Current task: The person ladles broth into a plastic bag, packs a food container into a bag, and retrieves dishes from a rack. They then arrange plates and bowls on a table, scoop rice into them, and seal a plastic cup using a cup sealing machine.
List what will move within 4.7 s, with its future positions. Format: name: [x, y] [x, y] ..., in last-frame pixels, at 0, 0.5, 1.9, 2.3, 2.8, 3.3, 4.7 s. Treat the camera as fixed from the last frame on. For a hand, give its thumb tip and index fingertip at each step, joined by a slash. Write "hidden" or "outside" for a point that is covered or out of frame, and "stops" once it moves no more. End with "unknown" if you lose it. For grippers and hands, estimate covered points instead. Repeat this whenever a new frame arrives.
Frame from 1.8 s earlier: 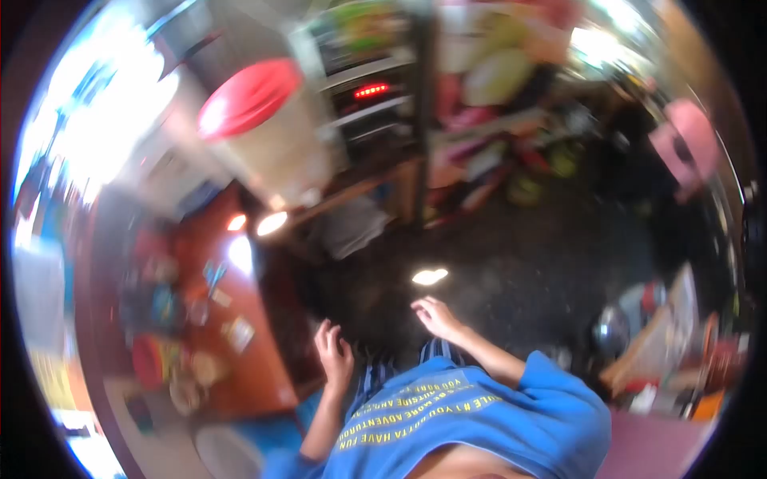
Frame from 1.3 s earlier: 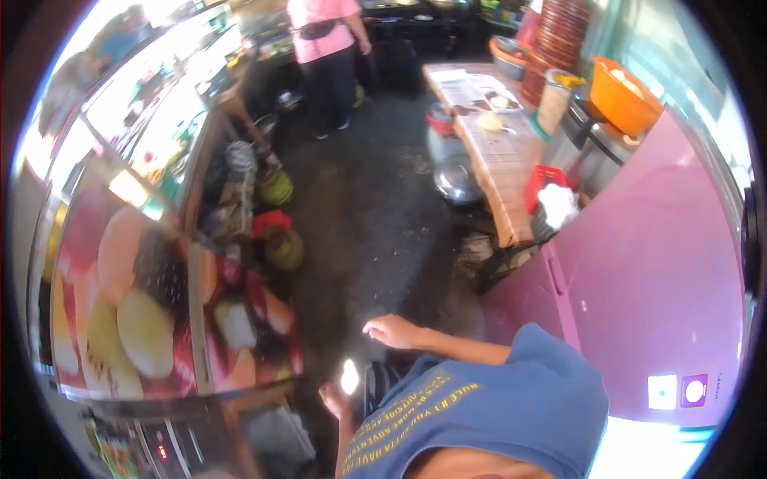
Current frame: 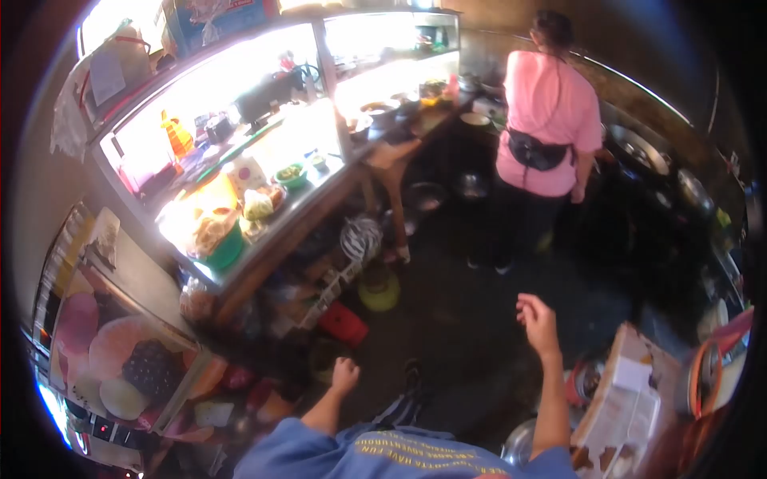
small clear plastic broth bag: hidden hidden outside [403, 84] [456, 84] [468, 87] [482, 81]
left hand: [358, 367]/[355, 367] [301, 180]/[302, 175] [321, 91]/[322, 93] [396, 86]/[401, 82] [451, 81]/[449, 83] [462, 88]/[468, 87] [478, 80]/[481, 79]
right hand: [527, 305]/[522, 298] [364, 9]/[359, 8] outside [408, 80]/[406, 77] [461, 81]/[463, 79] [469, 87]/[472, 88] [512, 79]/[516, 79]

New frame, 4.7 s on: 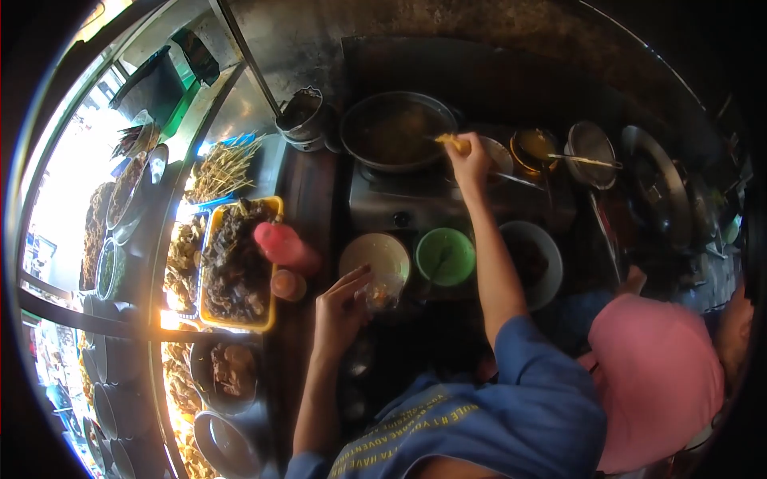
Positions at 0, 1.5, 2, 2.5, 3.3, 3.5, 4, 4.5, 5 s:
small clear plastic broth bag: [379, 295] [391, 224] [378, 200] [369, 125] [394, 118] [395, 118] [392, 121] stops
yellow-handled metal ladle: [441, 139] [437, 140] [424, 134] [444, 115] [469, 76] [462, 73] [458, 77] [455, 123] [482, 101]
left hand: [361, 296]/[371, 277] [375, 226]/[380, 207] [362, 200]/[367, 181] [363, 121]/[357, 105] [395, 111]/[385, 95] [396, 109]/[387, 94] [396, 112]/[385, 96] [392, 105]/[385, 95] [392, 104]/[385, 95]
right hand: [446, 143]/[459, 139] [464, 131]/[468, 128] [458, 126]/[460, 121] [471, 107]/[475, 101] [500, 63]/[506, 59] [489, 66]/[495, 57] [476, 102]/[482, 79] [463, 139]/[466, 123] [512, 91]/[516, 87]

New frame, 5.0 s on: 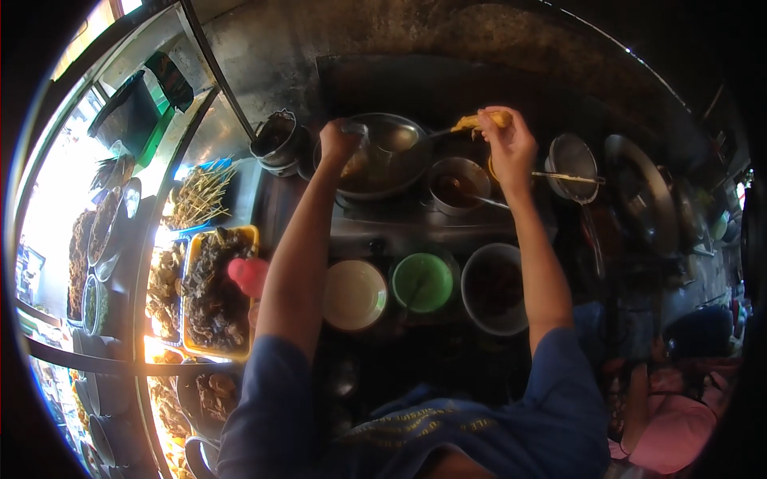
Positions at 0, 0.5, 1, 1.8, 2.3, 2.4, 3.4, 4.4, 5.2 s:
small clear plastic broth bag: [356, 151] [359, 152] [361, 152] [361, 153] [408, 379] [437, 404] outside hidden hidden
yellow-handled metal ladle: [449, 129] [440, 104] [429, 101] [413, 174] [424, 252] [424, 252] hidden hidden hidden
left hand: [360, 131]/[353, 121] [364, 136]/[353, 119] [361, 136]/[354, 122] [355, 140]/[348, 115] [403, 373]/[422, 347] [428, 406]/[447, 386] outside unknown
right hand: [482, 117]/[487, 112] [473, 90]/[478, 83] [453, 118]/[462, 97] [418, 196]/[420, 181] [465, 347]/[434, 343] [471, 376]/[444, 377] outside unknown

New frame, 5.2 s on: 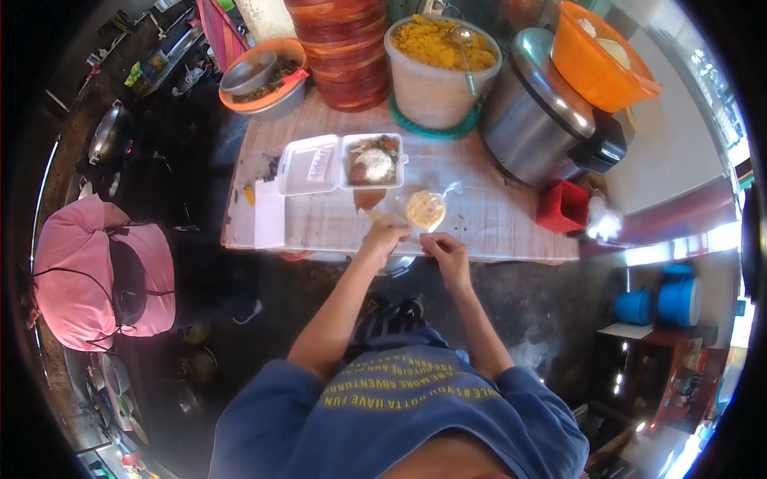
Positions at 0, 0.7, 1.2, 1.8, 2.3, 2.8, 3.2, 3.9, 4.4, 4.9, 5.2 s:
small clear plastic broth bag: [385, 223] [384, 204] [383, 223] [370, 216] [371, 174] [389, 174] [388, 171] [380, 171] stops
long metal serving spoon: [465, 57] [465, 57] [465, 57] [465, 57] [465, 57] [465, 57] [466, 48] [448, 38] [445, 39] [434, 36] [449, 41]
left hand: [411, 227]/[410, 230] [378, 189]/[381, 175] [372, 207]/[372, 203] [364, 205]/[366, 208] [368, 166]/[368, 151] [383, 160]/[385, 155] [381, 175]/[377, 151] [330, 205]/[322, 187] [322, 207]/[318, 195] stops
right hand: [429, 238]/[426, 235] [386, 178]/[387, 162] [378, 210]/[383, 216] [367, 207]/[366, 209] [372, 163]/[375, 161] [393, 116]/[399, 112] [467, 67]/[474, 67] [463, 42]/[459, 38] [460, 28]/[462, 36] [455, 38]/[448, 35] [455, 31]/[453, 37]

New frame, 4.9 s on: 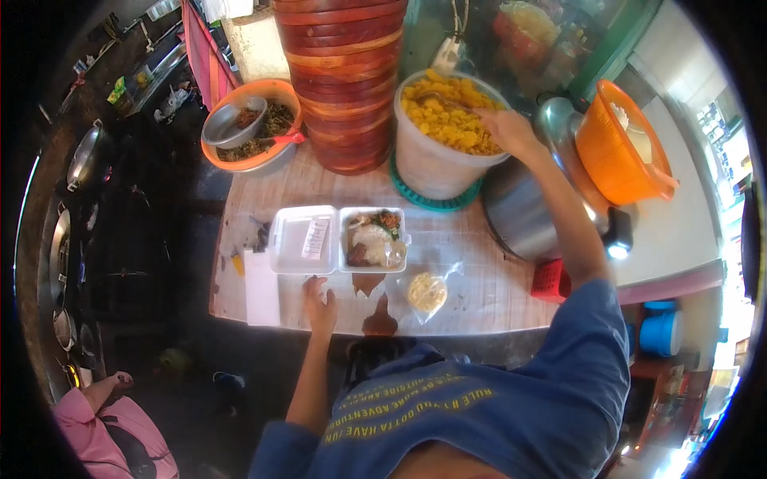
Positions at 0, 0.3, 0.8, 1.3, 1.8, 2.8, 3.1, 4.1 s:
long metal serving spoon: [458, 104] [473, 112] [483, 83] [401, 204] [388, 231] [466, 132] stops
small paper order slip: [315, 237] [315, 237] [315, 237] [316, 235] [309, 231] [309, 284] [309, 290] [598, 321]
clear plastic sheet: hidden hidden hidden hidden hidden hidden [601, 294] [652, 311]
left hand: [328, 292]/[325, 280] [329, 293]/[325, 280] [320, 288]/[318, 276] [318, 248]/[306, 245] [314, 245]/[307, 245] [299, 274]/[305, 274] [318, 281]/[313, 283] [592, 316]/[598, 305]
right hand: [488, 118]/[479, 111] [488, 109]/[484, 114] [517, 83]/[507, 91] [431, 203]/[428, 204] [416, 243]/[408, 235] [610, 305]/[612, 302] [614, 302]/[615, 296] [671, 324]/[671, 321]

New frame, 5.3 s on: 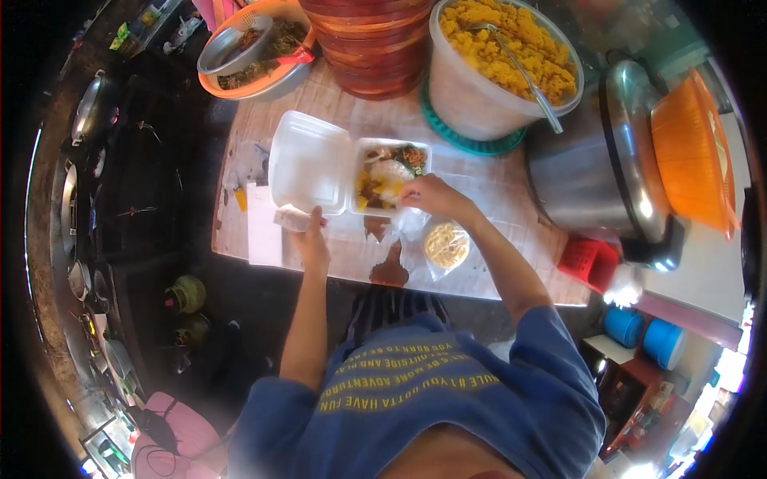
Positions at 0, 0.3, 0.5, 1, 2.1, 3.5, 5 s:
white foam food container: [351, 174] [353, 173] [354, 173] [366, 175] [394, 177] stops
small paper order slip: [291, 220] [293, 219] [293, 221] [335, 221] [395, 230] [338, 227] hidden
clear plastic sheet: [409, 220] [406, 224] [410, 214] [392, 174] hidden hidden hidden
left hand: [317, 209]/[314, 216] [319, 208]/[312, 214] [319, 208]/[315, 219] [345, 213]/[324, 192] [373, 230]/[398, 200] [338, 228]/[320, 219] unknown
right hand: [406, 205]/[397, 196] [410, 207]/[405, 205] [417, 195]/[416, 192] [401, 166]/[402, 168] [446, 180]/[437, 175] [242, 18]/[233, 12] unknown

